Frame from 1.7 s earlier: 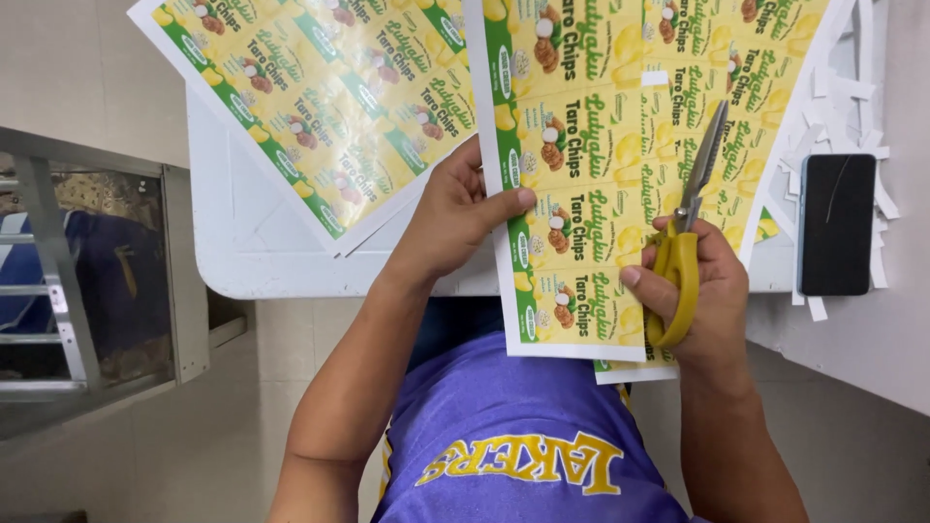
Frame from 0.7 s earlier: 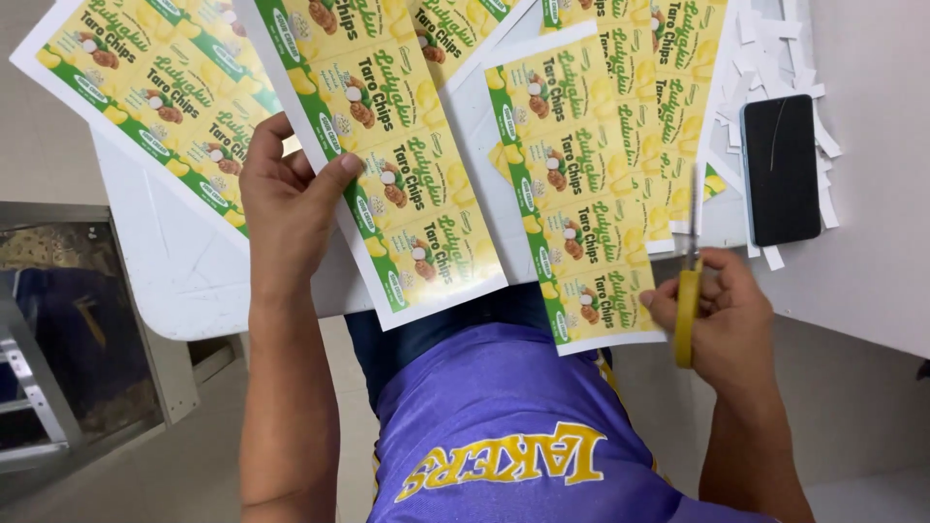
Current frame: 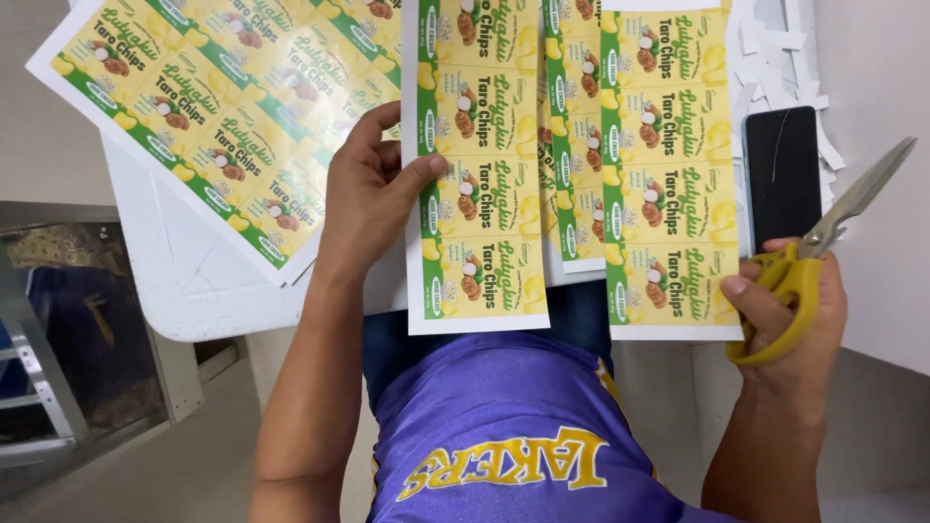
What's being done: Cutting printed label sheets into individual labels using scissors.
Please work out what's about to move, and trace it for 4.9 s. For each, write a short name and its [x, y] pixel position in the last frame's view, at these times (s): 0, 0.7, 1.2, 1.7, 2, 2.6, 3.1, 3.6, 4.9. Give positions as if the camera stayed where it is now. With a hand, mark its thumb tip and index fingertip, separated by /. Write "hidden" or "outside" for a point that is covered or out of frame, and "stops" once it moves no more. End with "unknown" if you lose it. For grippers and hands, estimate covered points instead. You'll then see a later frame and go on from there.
yellow-handled scissors: [806, 250] [657, 219] [722, 149] [692, 185] [804, 133] [839, 117] [586, 258] [558, 256] [528, 213]
strip of four taro chips labels: [475, 153] [422, 104] [420, 142] [412, 112] [516, 152] [622, 131] [461, 95] [461, 92] [303, 126]
strip of four taro chips labels: [670, 174] [580, 95] stops
left hand: [441, 160]/[419, 108] [380, 129]/[363, 91] [476, 205]/[483, 197] [476, 184]/[487, 179] [264, 279]/[339, 169] [502, 256]/[507, 268] [444, 107]/[451, 84] [441, 100]/[446, 80] [471, 134]/[474, 176]
right hand: [727, 275]/[767, 252] [604, 269]/[636, 206] [634, 190]/[687, 153] [617, 230]/[660, 180] [687, 179]/[751, 130] [786, 61]/[773, 79] [611, 321]/[552, 256] [567, 312]/[528, 252] [538, 267]/[504, 214]

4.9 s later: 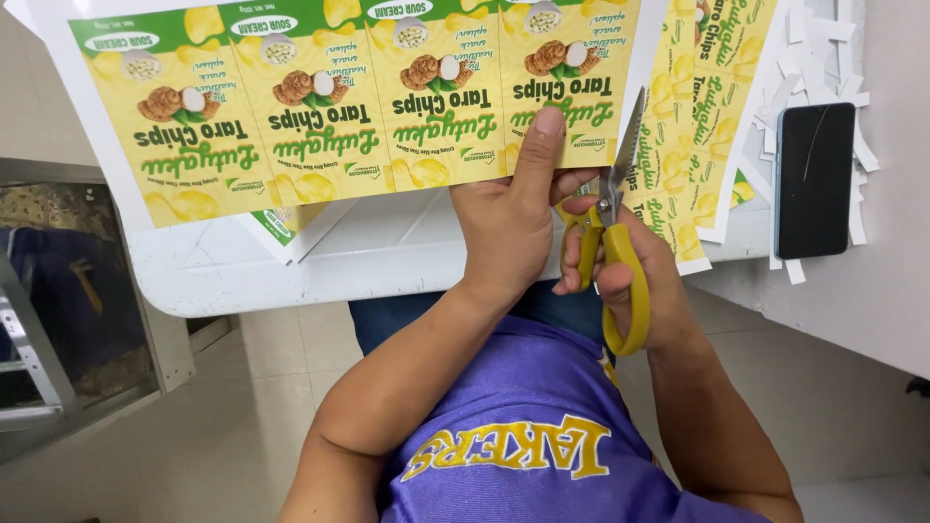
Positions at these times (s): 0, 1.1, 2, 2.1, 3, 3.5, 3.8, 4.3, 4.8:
yellow-handled scissors: [607, 215] [598, 223] [598, 223] [602, 222] [597, 232] [601, 218] [604, 216] [598, 219] [599, 224]
strip of four taro chips labels: [363, 94] [361, 110] [357, 105] [370, 98] [351, 125] [356, 105] [358, 100] [354, 105] [369, 141]
left hand: [560, 120]/[553, 168] [548, 135]/[527, 200] [551, 145]/[553, 134] [555, 148]/[556, 138] [557, 151]/[561, 147] [557, 141]/[557, 134] [560, 140]/[559, 138] [555, 141]/[558, 133] [556, 178]/[553, 168]
right hand: [623, 282]/[570, 211] [600, 284]/[561, 222] [597, 284]/[560, 224] [597, 279]/[560, 224] [596, 278]/[562, 227] [595, 271]/[564, 222] [593, 272]/[566, 223] [583, 270]/[562, 226] [587, 277]/[561, 248]

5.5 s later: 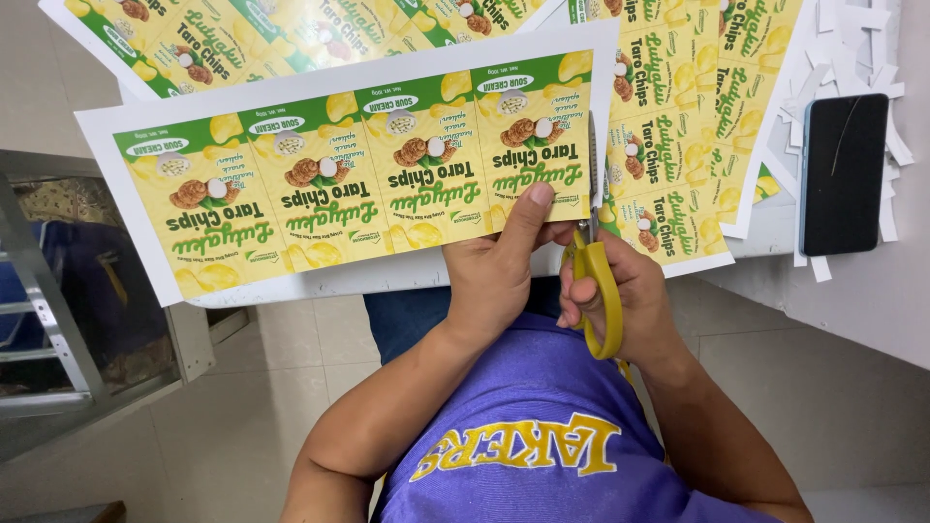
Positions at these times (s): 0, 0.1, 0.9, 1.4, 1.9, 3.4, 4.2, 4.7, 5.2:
yellow-handled scissors: [589, 232] [591, 233] [596, 229] [653, 30] outside outside outside outside outside
strip of four taro chips labels: [360, 166] [362, 167] [362, 181] outside outside outside outside outside outside
left hand: [547, 194]/[542, 178] [545, 194]/[540, 179] [546, 210]/[539, 187] outside outside outside outside outside outside
right hand: [571, 289]/[555, 261] [573, 286]/[556, 263] [580, 277]/[568, 277] [610, 85]/[608, 99] outside outside outside [581, 0]/outside outside

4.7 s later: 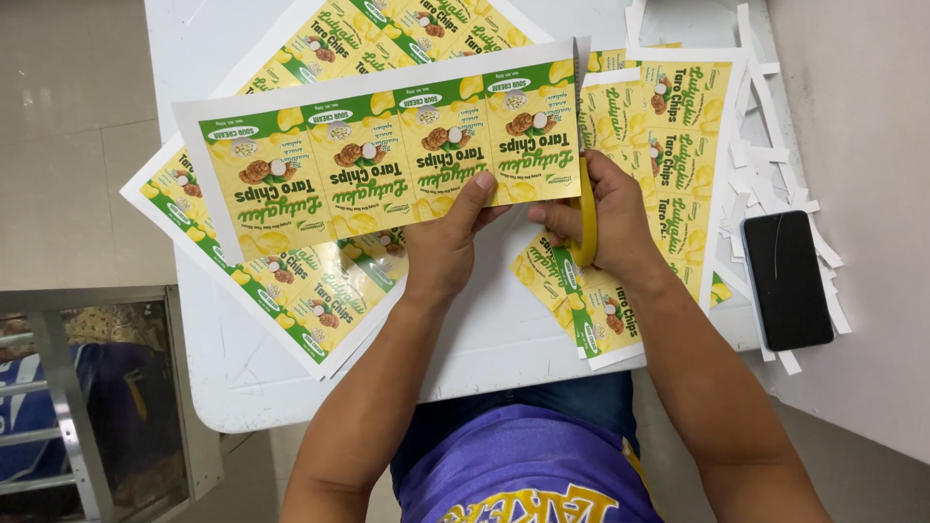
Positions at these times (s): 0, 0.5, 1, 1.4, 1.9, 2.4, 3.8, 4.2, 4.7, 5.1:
yellow-handled scissors: [583, 154] [624, 137] [643, 137] [564, 168] [589, 148] [477, 220] [478, 207] stops
strip of four taro chips labels: [392, 150] [381, 146] [423, 126] [403, 122] [486, 134] [361, 119] [387, 136] stops
left hand: [487, 182]/[472, 168] [479, 184]/[461, 173] [468, 190]/[478, 190] [457, 174]/[437, 148] [454, 179]/[444, 152] [345, 145]/[342, 128] [370, 157]/[369, 138] stops
right hand: [524, 211]/[545, 172] [591, 159]/[582, 152] [577, 180]/[606, 149] [525, 214]/[530, 179] [538, 185]/[551, 164] [487, 250]/[460, 232] [479, 245]/[464, 217] stops

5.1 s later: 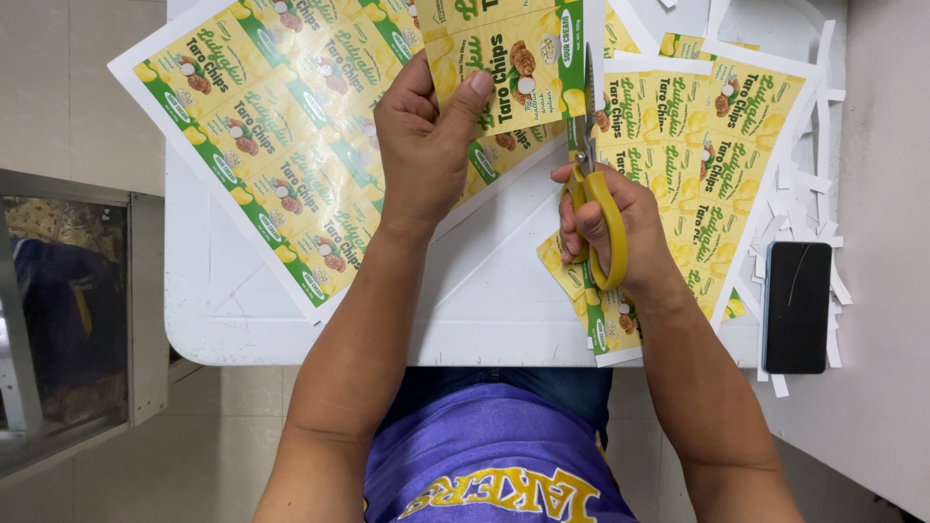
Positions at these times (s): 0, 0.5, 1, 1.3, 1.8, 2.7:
yellow-handled scissors: [587, 169] [587, 167] [596, 163] [598, 164] [596, 165] [612, 162]
strip of four taro chips labels: [509, 55] [507, 48] [527, 49] [530, 49] [527, 51] [546, 61]
left hand: [484, 76]/[484, 58] [484, 77]/[483, 55] [501, 91]/[498, 76] [503, 93]/[502, 70] [505, 93]/[502, 72] [516, 106]/[517, 74]

